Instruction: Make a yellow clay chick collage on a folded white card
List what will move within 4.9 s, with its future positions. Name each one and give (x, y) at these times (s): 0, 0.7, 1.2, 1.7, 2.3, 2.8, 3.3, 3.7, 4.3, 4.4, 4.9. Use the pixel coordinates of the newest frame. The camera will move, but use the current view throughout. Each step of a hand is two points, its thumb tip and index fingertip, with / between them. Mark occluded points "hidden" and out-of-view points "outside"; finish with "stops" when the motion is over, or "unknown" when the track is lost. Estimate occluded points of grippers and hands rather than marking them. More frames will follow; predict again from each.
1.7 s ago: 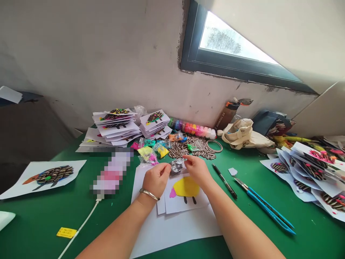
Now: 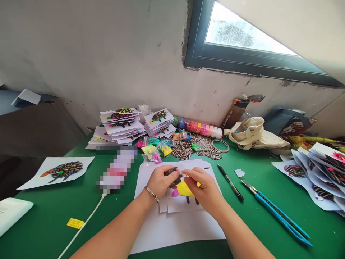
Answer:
right hand: (187, 179)/(182, 177) (185, 179)/(183, 175) (186, 181)/(186, 181) (187, 182)/(186, 180) (191, 186)/(193, 186) (198, 168)/(196, 170) (205, 164)/(204, 166) (204, 166)/(204, 161) (207, 164)/(206, 163) (206, 166)/(205, 163) (202, 165)/(201, 169)

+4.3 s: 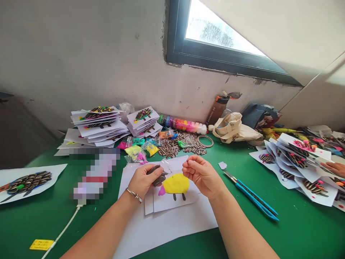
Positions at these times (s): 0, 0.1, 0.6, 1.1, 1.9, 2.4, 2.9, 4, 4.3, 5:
right hand: (191, 161)/(190, 160) (189, 163)/(189, 161) (186, 162)/(185, 167) (185, 164)/(186, 169) (178, 173)/(181, 174) (178, 174)/(179, 176) (179, 172)/(179, 180) (176, 177)/(174, 177) (175, 178)/(175, 182) (169, 190)/(162, 197)

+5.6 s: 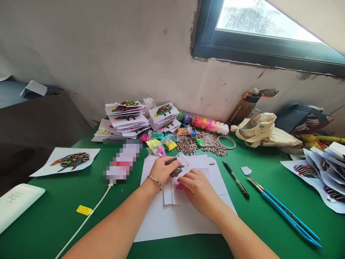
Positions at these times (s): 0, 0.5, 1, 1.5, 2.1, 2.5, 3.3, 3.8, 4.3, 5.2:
small clear bag of black clay: (176, 167) (175, 167) (175, 167) (175, 168) (175, 167) (176, 167) (176, 168) (188, 164) (208, 151) (210, 150)
left hand: (183, 161)/(180, 164) (183, 161)/(180, 163) (182, 161)/(181, 164) (183, 162)/(182, 164) (183, 162)/(182, 164) (183, 161)/(181, 164) (184, 161)/(181, 163) (185, 162)/(183, 157) (183, 179)/(183, 184) (181, 173)/(181, 178)
right hand: (185, 183)/(178, 186) (185, 184)/(181, 189) (187, 188)/(181, 194) (191, 188)/(181, 192) (190, 187)/(181, 192) (191, 189)/(181, 193) (195, 174)/(188, 176) (202, 164)/(199, 167) (218, 155)/(216, 157) (221, 153)/(220, 156)

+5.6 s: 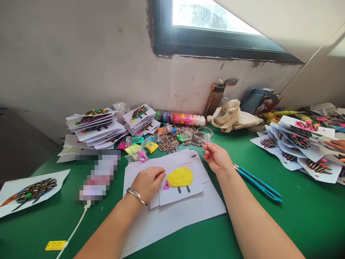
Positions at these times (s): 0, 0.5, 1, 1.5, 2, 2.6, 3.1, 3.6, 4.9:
small clear bag of black clay: (198, 139) (203, 143) stops
left hand: (163, 173)/(166, 174) (161, 173)/(165, 171) (161, 175)/(166, 174) (161, 175)/(166, 174) (161, 175)/(166, 174) (161, 175)/(166, 174) (161, 176)/(166, 173) (161, 175)/(165, 173) (148, 163)/(152, 161)
right hand: (206, 143)/(207, 144) (208, 144)/(211, 139) (175, 180)/(167, 188) (176, 179)/(166, 187) (174, 185)/(164, 191) (176, 189)/(168, 197) (176, 187)/(166, 194) (192, 159)/(183, 158) (193, 157)/(187, 154)

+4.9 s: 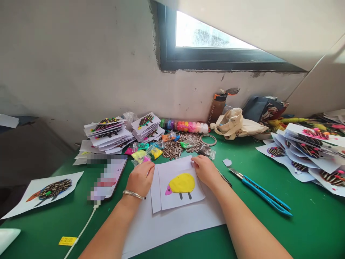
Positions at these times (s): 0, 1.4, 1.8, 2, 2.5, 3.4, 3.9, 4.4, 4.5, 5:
small clear bag of pale yellow clay: (139, 155) (140, 154) (141, 153) (138, 148) (160, 160) (167, 171) (167, 168) (164, 170) (166, 172) (173, 190)
left hand: (152, 167)/(156, 166) (136, 153)/(135, 153) (141, 151)/(138, 148) (135, 148)/(136, 145) (157, 158)/(153, 154) (167, 167)/(162, 165) (172, 171)/(167, 165) (174, 175)/(170, 172) (176, 178)/(172, 176) (184, 204)/(182, 200)
right hand: (196, 163)/(190, 161) (193, 162)/(188, 163) (192, 162)/(188, 164) (192, 162)/(187, 163) (181, 164)/(178, 160) (178, 169)/(176, 172) (178, 169)/(177, 172) (178, 170)/(177, 176) (177, 172)/(176, 178) (180, 191)/(183, 195)

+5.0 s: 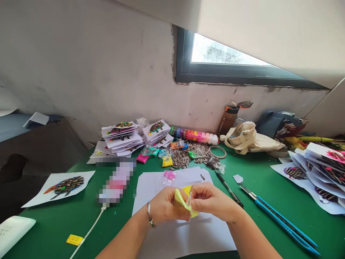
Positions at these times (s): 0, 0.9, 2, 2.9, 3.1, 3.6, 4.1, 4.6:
small clear bag of pale yellow clay: (183, 201) (176, 181) (172, 177) (173, 174) (172, 174) (171, 174) (173, 175) (174, 178)
left hand: (193, 219)/(191, 213) (187, 190)/(183, 189) (182, 185)/(179, 180) (181, 184)/(182, 184) (181, 183)/(181, 185) (180, 181)/(180, 185) (183, 183)/(183, 186) (186, 186)/(183, 188)
right hand: (190, 204)/(192, 208) (190, 187)/(193, 192) (185, 188)/(186, 190) (184, 187)/(186, 195) (183, 186)/(187, 196) (184, 183)/(184, 194) (186, 181)/(187, 194) (186, 180)/(186, 193)

